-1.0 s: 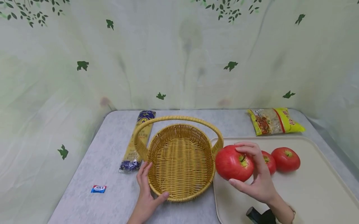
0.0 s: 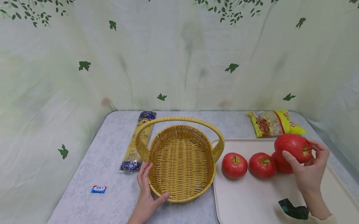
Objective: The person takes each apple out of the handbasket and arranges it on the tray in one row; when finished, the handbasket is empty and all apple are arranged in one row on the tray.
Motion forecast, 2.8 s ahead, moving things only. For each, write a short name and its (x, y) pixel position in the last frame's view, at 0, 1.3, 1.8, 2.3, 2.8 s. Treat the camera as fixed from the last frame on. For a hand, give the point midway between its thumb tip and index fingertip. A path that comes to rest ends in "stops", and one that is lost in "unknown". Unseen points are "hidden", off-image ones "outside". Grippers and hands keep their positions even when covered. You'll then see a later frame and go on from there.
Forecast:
red apple: (293, 149) (312, 160) (310, 158) stops
right hand: (292, 144) (310, 154) (307, 152) (306, 152) (304, 150)

